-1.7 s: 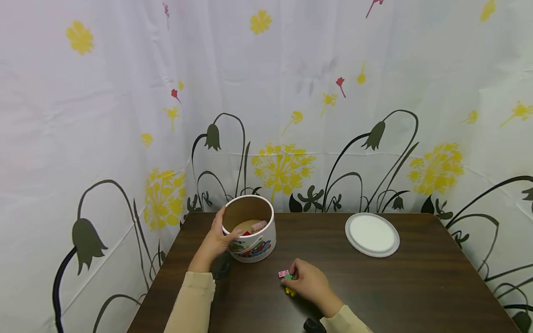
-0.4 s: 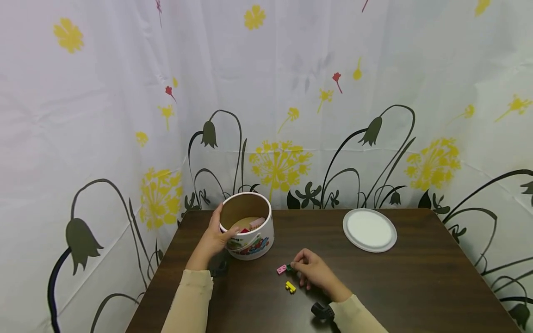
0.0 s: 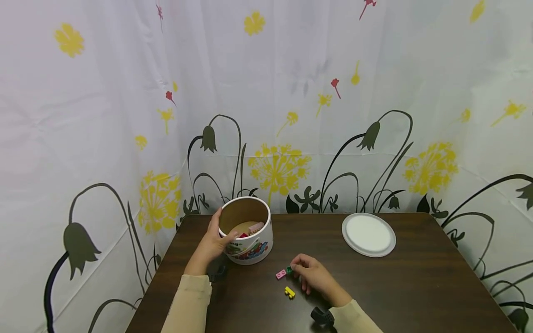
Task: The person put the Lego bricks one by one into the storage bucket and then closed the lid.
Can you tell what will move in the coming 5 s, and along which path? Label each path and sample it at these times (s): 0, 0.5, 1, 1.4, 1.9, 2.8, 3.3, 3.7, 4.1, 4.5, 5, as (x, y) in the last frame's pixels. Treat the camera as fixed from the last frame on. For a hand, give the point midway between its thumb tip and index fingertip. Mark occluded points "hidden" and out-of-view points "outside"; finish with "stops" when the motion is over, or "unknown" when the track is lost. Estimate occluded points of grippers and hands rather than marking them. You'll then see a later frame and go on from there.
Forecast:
green Lego brick: (289, 270) (291, 273) (293, 272) (289, 272) (275, 221) (255, 197) (246, 205) (244, 232) stops
right hand: (280, 264) (281, 268) (282, 267) (280, 264) (269, 218) (247, 194) (240, 197) (238, 197) (237, 201) (245, 214) (274, 238)

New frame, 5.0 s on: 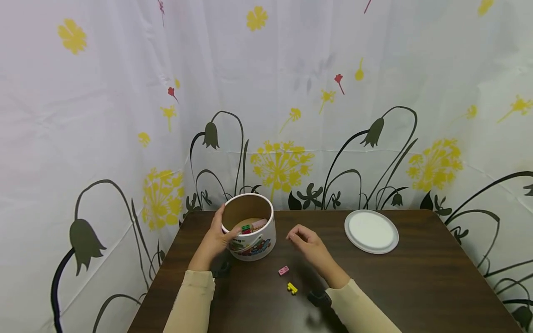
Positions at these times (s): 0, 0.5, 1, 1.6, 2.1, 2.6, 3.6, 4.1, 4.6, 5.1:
yellow Lego brick: (292, 289) (292, 289) (292, 289) (293, 289) (298, 280) (301, 281) (277, 216) (249, 201) hidden hidden
right hand: (277, 235) (280, 263) (283, 276) (278, 288) (285, 278) (286, 279) (263, 215) (240, 193) (239, 195) (236, 197)

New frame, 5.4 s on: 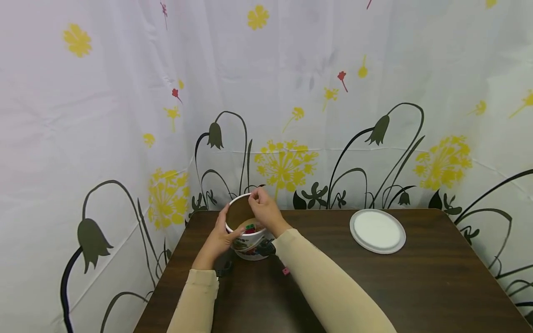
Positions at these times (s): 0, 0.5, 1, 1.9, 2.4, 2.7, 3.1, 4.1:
right hand: (241, 198) (244, 197) (250, 206) (272, 250) (273, 265) (273, 267) (273, 270) (275, 260)

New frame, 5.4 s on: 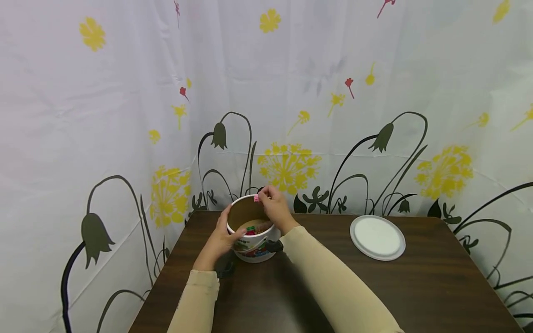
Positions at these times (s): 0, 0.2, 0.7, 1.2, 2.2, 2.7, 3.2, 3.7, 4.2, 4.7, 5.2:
round white bucket lid: (378, 238) (378, 238) (378, 238) (378, 238) (378, 238) (378, 238) (378, 238) (367, 241) (358, 227) (284, 209) hidden
left hand: (228, 215) (228, 215) (228, 215) (228, 216) (228, 215) (227, 204) (330, 234) (335, 236) (320, 223) (249, 200) unknown
right hand: (249, 194) (246, 198) (245, 199) (242, 203) (309, 236) (383, 237) (393, 242) (375, 246) (370, 226) (294, 196) unknown

